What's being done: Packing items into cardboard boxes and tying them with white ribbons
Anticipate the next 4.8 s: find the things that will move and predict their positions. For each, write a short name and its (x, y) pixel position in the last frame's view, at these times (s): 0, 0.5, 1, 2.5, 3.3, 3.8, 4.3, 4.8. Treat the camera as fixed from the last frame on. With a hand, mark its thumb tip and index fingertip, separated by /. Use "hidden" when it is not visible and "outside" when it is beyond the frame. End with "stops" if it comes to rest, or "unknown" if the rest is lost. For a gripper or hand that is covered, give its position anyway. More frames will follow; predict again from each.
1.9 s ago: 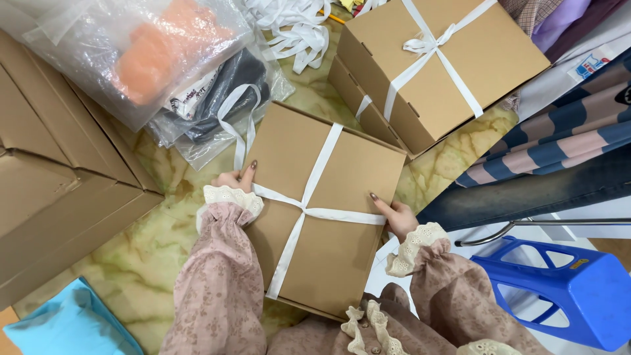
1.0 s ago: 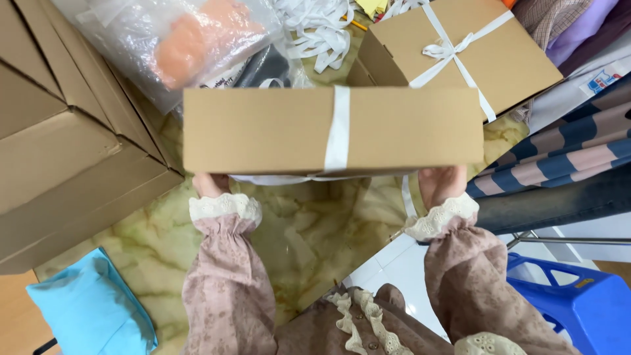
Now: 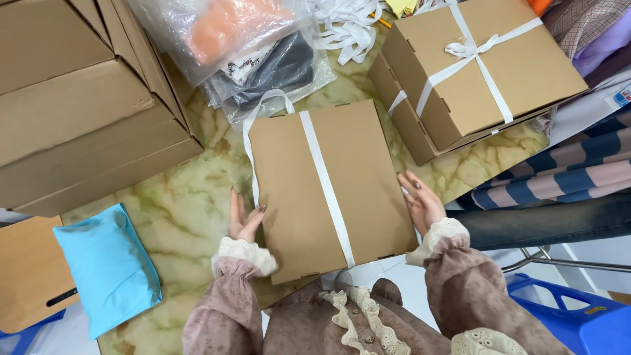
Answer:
long white ribbon: (327, 189) (327, 188) (327, 185) (314, 214) (319, 175) (322, 170) (320, 167) (314, 151)
left hand: (264, 213)/(231, 193) (252, 189)/(240, 182) (251, 163)/(257, 177) (184, 132)/(210, 143) (207, 214)/(199, 226) (272, 176)/(268, 172) (269, 174)/(265, 173) (255, 151)/(273, 163)
right hand: (416, 188)/(410, 174) (431, 161)/(422, 155) (450, 101)/(438, 96) (310, 23)/(288, 15) (332, 156)/(314, 147) (351, 170)/(350, 156) (347, 170)/(348, 166) (379, 128)/(377, 127)

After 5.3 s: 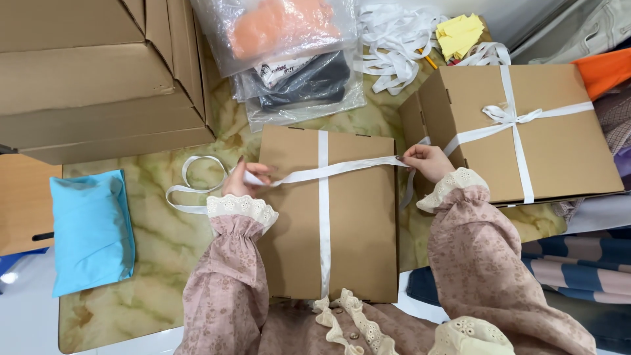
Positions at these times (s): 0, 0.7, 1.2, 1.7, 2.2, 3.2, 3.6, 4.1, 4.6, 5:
long white ribbon: (323, 174) (324, 181) (324, 190) (327, 190) (326, 192) (327, 188) (327, 189) (324, 191) (322, 191) (320, 192)
left hand: (241, 161)/(265, 171) (289, 154)/(301, 132) (297, 164)/(311, 155) (328, 199)/(319, 198) (329, 203)/(315, 200) (327, 204)/(315, 194) (329, 202)/(324, 203) (319, 188)/(317, 189) (318, 181)/(313, 192) (304, 184)/(303, 184)
right hand: (404, 161)/(403, 160) (340, 152)/(324, 137) (349, 157)/(345, 157) (368, 179)/(366, 182) (343, 190)/(341, 191) (339, 184)/(338, 186) (350, 186)/(349, 188) (330, 191)/(326, 191) (324, 189)/(320, 189) (326, 191)/(321, 187)

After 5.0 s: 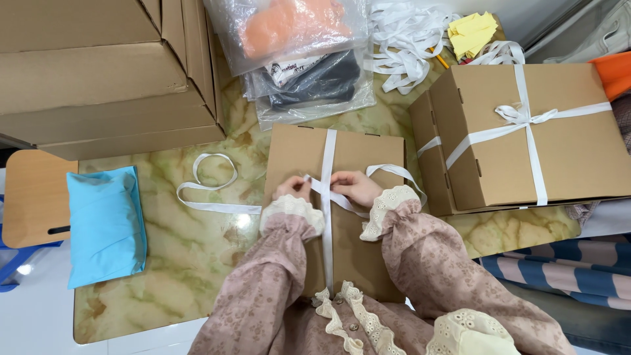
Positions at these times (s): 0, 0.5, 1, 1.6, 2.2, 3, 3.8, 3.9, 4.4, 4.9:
long white ribbon: (325, 190) (328, 174) (329, 183) (331, 184) (331, 184) (320, 190) (325, 219) (328, 206) (330, 201) (334, 199)
left hand: (310, 181)/(309, 182) (199, 151)/(201, 157) (156, 159)/(158, 166) (174, 180)/(165, 180) (186, 195)/(176, 195) (129, 177)/(126, 173) (231, 192)/(237, 185) (311, 196)/(309, 202) (344, 220)/(347, 221) (326, 227)/(321, 213)
right hand: (331, 190)/(326, 185) (365, 168)/(361, 157) (353, 177)/(347, 165) (300, 199)/(298, 176) (296, 210)/(292, 182) (297, 211)/(293, 183) (318, 174)/(303, 179) (334, 169)/(316, 182) (335, 211)/(325, 201) (354, 184)/(340, 167)

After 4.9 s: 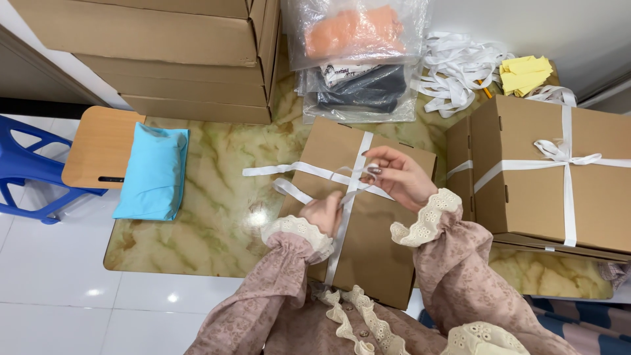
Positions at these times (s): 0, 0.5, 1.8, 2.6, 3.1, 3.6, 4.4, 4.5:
left hand: (339, 212)/(338, 197) (343, 221)/(340, 195) (297, 193)/(296, 198) (272, 196)/(269, 200) (318, 197)/(316, 169) (331, 210)/(329, 216) (312, 209)/(308, 214) (312, 209)/(309, 214)
right hand: (374, 170)/(365, 153) (395, 157)/(386, 141) (393, 159)/(397, 140) (359, 205)/(369, 196) (352, 211)/(352, 208) (349, 209)/(346, 213) (348, 214)/(353, 208) (349, 214)/(353, 208)

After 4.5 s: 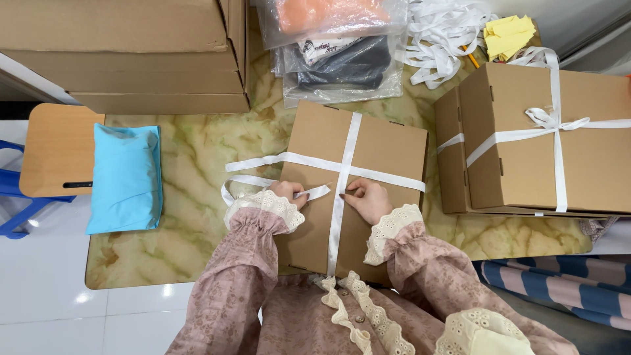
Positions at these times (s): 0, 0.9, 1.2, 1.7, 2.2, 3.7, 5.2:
long white ribbon: (344, 175) (345, 174) (344, 175) (348, 175) (348, 176) (345, 188) (346, 192)
left hand: (306, 198)/(304, 203) (300, 199)/(300, 202) (299, 199)/(299, 203) (300, 199)/(300, 203) (326, 201)/(326, 203) (332, 202)/(332, 200) (320, 201)/(299, 185)
right hand: (344, 198)/(348, 191) (338, 201)/(338, 198) (328, 201)/(345, 201) (339, 201)/(346, 202) (342, 199)/(343, 199) (411, 198)/(412, 202) (577, 191)/(577, 202)

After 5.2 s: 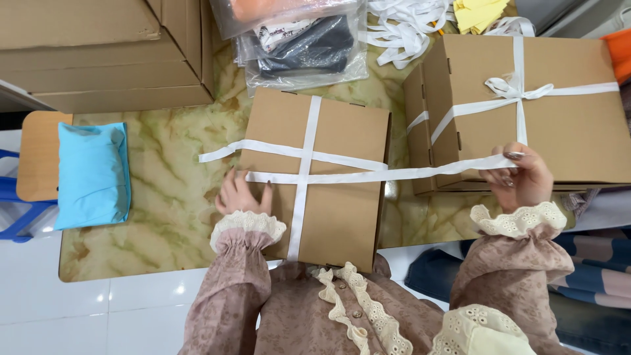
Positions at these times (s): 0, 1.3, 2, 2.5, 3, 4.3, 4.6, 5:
brown cardboard box: (310, 177) (271, 179) (241, 173) (235, 181) stops
long white ribbon: (305, 177) (274, 159) (274, 159) (267, 156) (258, 157) (256, 160) (251, 162) (251, 162)
left hand: (269, 186)/(247, 172) (188, 189)/(165, 197) (196, 203)/(182, 191) (243, 224)/(240, 218) (255, 220)/(256, 198) (221, 218)/(229, 218) (193, 205)/(210, 205) (215, 184)/(220, 168)
right hand: (511, 159)/(513, 170) (340, 153)/(350, 135) (269, 204)/(276, 191) (267, 207)/(270, 203) (252, 226)/(253, 228) (213, 105)/(217, 104) (196, 110)/(200, 104) (178, 144)/(190, 139)

